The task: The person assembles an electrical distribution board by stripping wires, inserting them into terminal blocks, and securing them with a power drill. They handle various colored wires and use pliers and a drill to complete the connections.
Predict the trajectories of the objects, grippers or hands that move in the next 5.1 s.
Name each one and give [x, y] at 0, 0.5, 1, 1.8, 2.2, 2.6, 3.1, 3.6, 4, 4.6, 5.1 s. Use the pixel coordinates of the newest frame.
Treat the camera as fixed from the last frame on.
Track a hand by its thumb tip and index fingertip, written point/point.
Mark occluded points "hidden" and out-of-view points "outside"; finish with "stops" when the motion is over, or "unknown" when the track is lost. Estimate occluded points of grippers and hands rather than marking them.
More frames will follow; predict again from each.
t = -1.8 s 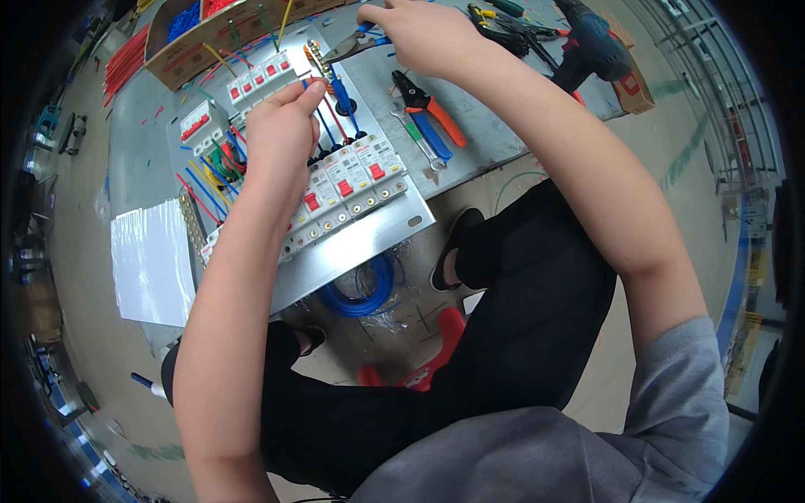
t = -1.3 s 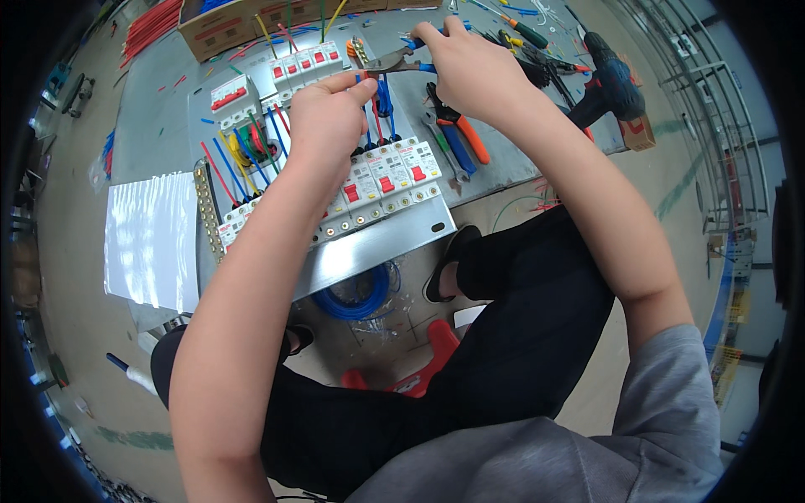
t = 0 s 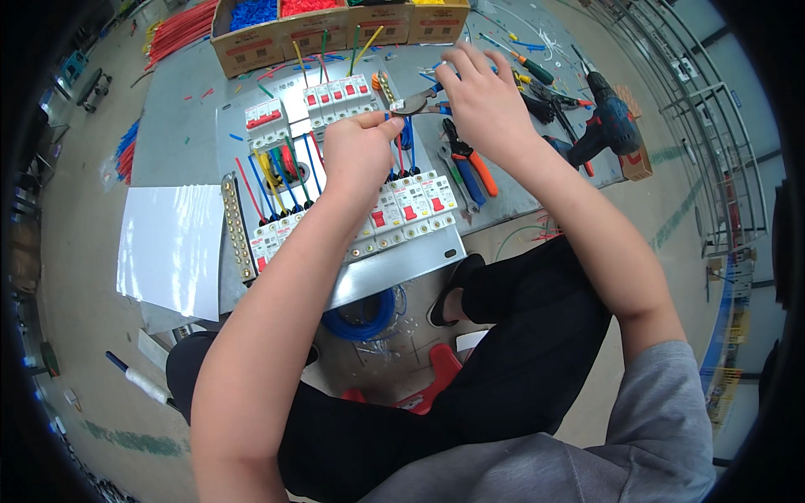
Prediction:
blue-handled cutting pliers: [433, 99] [490, 64] [438, 89] [433, 95] [439, 96] [440, 95] [451, 75] [460, 117] [464, 125] [443, 112] [443, 111]
left hand: [400, 121]/[396, 119] [403, 118]/[403, 122] [408, 117]/[404, 116] [405, 114]/[401, 113] [406, 116]/[400, 112] [406, 116]/[404, 116] [406, 119]/[402, 125] [312, 110]/[315, 146] [239, 169]/[214, 162] [311, 159]/[314, 132] [311, 163]/[308, 141]
right hand: [456, 87]/[445, 68] [469, 65]/[480, 70] [461, 101]/[438, 73] [463, 110]/[433, 79] [469, 112]/[440, 78] [461, 100]/[442, 73] [446, 89]/[457, 79] [467, 131]/[463, 121] [473, 142]/[464, 124] [437, 127]/[448, 125] [436, 132]/[446, 129]

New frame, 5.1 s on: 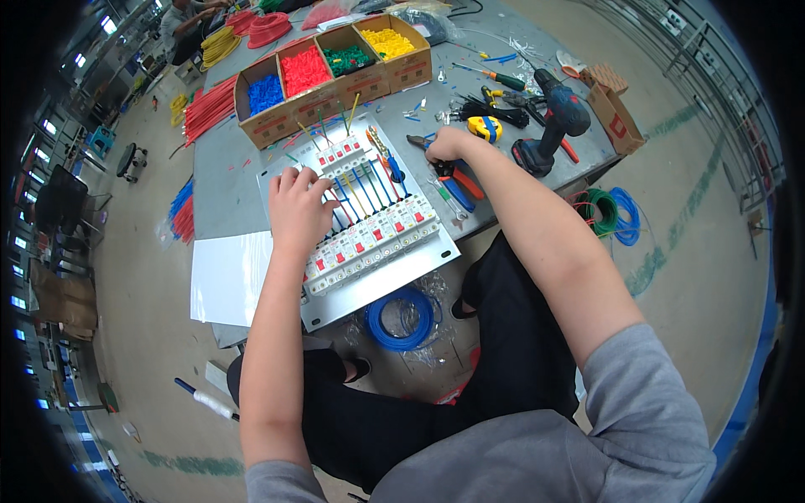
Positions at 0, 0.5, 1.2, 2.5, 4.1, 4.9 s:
blue-handled cutting pliers: [430, 143] [432, 142] [446, 141] [454, 151] stops
orange and blue wire stripper: [453, 180] [453, 180] [453, 180] [446, 179] [401, 116] [390, 115]
left hand: [333, 205]/[328, 189] [332, 192]/[326, 189] [280, 144]/[286, 149] [259, 197]/[254, 224] [319, 211]/[303, 188] [330, 207]/[320, 200]
right hand: [433, 161]/[442, 156] [433, 161]/[442, 157] [433, 153]/[434, 136] [453, 191]/[469, 186] [427, 77]/[375, 97] [402, 86]/[356, 104]

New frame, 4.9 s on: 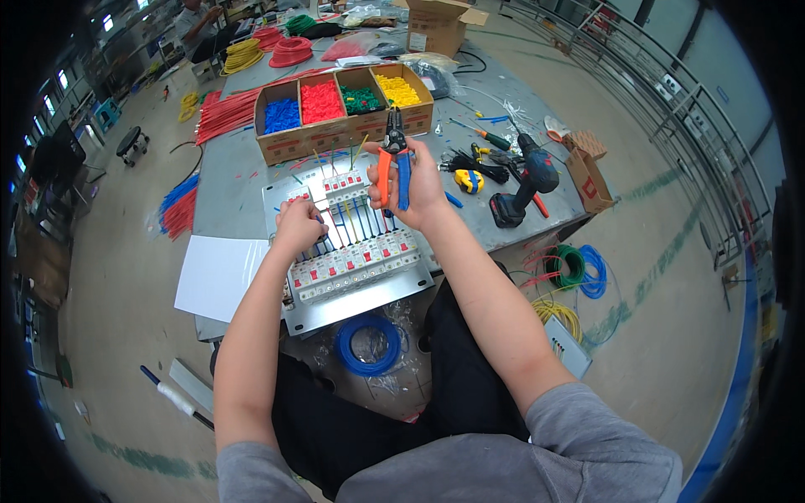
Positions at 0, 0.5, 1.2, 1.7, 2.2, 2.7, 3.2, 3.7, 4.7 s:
orange and blue wire stripper: [395, 158] [392, 165] [423, 162] [414, 186] [413, 186] [407, 191] [407, 190] [409, 191] [426, 174]
left hand: [324, 229]/[315, 222] [330, 195]/[324, 191] [398, 224]/[388, 217] [388, 204]/[389, 202] [386, 201]/[387, 196] [385, 205]/[385, 197] [386, 205]/[385, 197] [387, 205]/[385, 198] [394, 209]/[395, 198]
right hand: [408, 136]/[367, 144] [403, 138]/[369, 157] [411, 167]/[412, 160] [424, 190]/[411, 173] [421, 190]/[408, 174] [413, 195]/[402, 179] [416, 196]/[401, 178] [417, 196]/[401, 179] [410, 170]/[419, 183]

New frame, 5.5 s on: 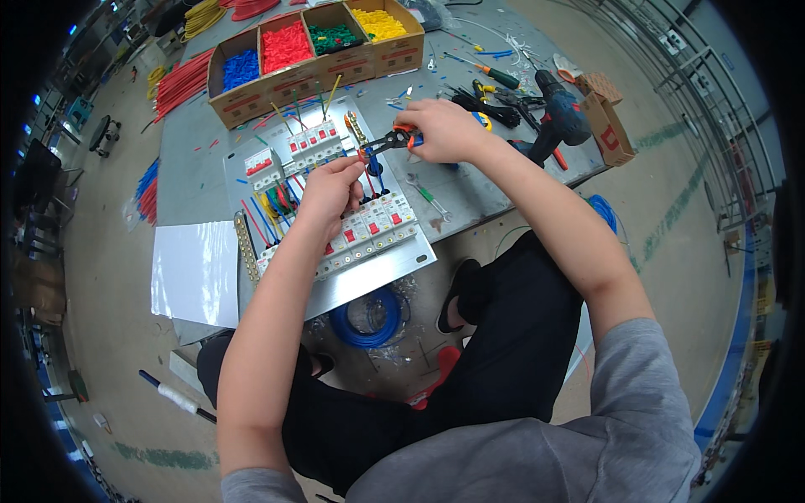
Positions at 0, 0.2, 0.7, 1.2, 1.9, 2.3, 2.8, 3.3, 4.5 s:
orange and blue wire stripper: [404, 138] [397, 140] [390, 145] [391, 145] [407, 139] [394, 150] [387, 148] [385, 150] [385, 114]
left hand: [362, 165]/[368, 162] [362, 164]/[366, 159] [362, 165]/[366, 158] [363, 164]/[366, 165] [353, 171]/[351, 166] [356, 169]/[358, 165] stops
right hand: [414, 146]/[401, 128] [405, 148]/[393, 130] [396, 152]/[385, 133] [396, 152]/[390, 134] [402, 155]/[408, 140] [397, 160]/[392, 138] [393, 160]/[384, 135] [390, 161]/[385, 135] [375, 131]/[390, 118]

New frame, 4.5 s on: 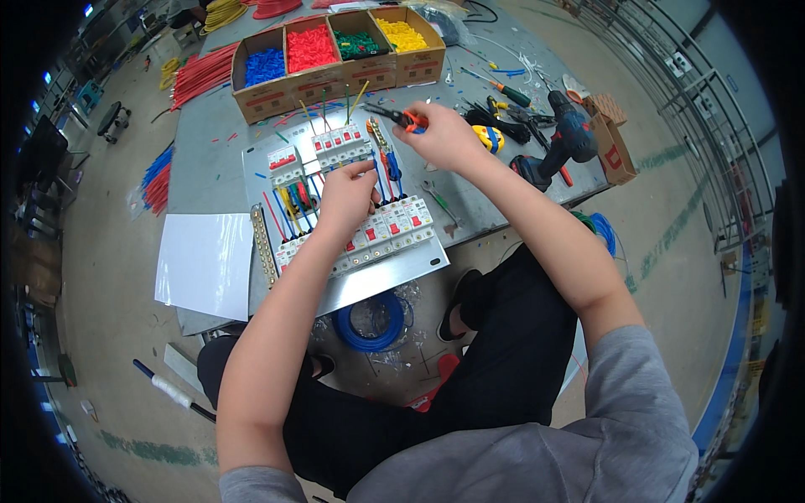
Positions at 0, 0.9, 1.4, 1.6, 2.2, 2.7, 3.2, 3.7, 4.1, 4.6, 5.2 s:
orange and blue wire stripper: [409, 121] [418, 124] [411, 158] [401, 160] [395, 161] [395, 161] [398, 159] [419, 115] [401, 164] [392, 164] [390, 165]
left hand: [379, 174]/[376, 163] [366, 174]/[359, 166] [366, 173]/[370, 169] [365, 174]/[365, 168] [366, 176]/[367, 170] [366, 175]/[370, 178] [368, 173]/[365, 182] [359, 173]/[361, 169] stops
right hand: [398, 137]/[412, 125] [409, 138]/[418, 122] [418, 171]/[418, 149] [410, 173]/[409, 149] [407, 173]/[403, 150] [405, 172]/[407, 152] [404, 167]/[406, 151] [400, 127]/[409, 118] [414, 174]/[413, 154] [400, 181]/[402, 154] [396, 182]/[400, 155]

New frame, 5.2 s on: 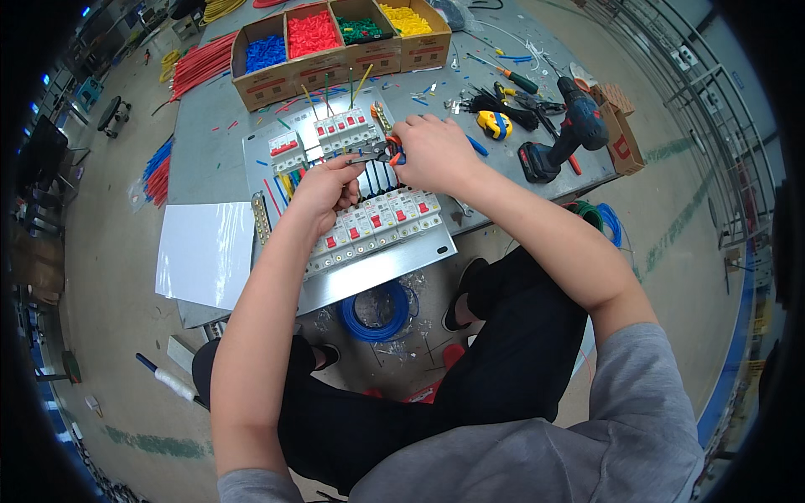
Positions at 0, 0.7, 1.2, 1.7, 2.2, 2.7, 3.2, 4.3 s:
orange and blue wire stripper: [395, 151] [422, 109] [399, 149] [387, 156] [383, 157] [383, 156] [383, 154] [392, 153]
left hand: [361, 163]/[367, 160] [365, 162]/[369, 158] [353, 164]/[356, 161] [350, 169]/[354, 161] [350, 168]/[355, 167] [351, 167]/[357, 165] [350, 167]/[355, 167] [343, 168]/[348, 165]
right hand: [402, 168]/[406, 141] [398, 116]/[409, 123] [405, 163]/[409, 139] [394, 171]/[397, 143] [391, 173]/[394, 145] [390, 171]/[392, 145] [393, 167]/[393, 148] [398, 170]/[401, 143]

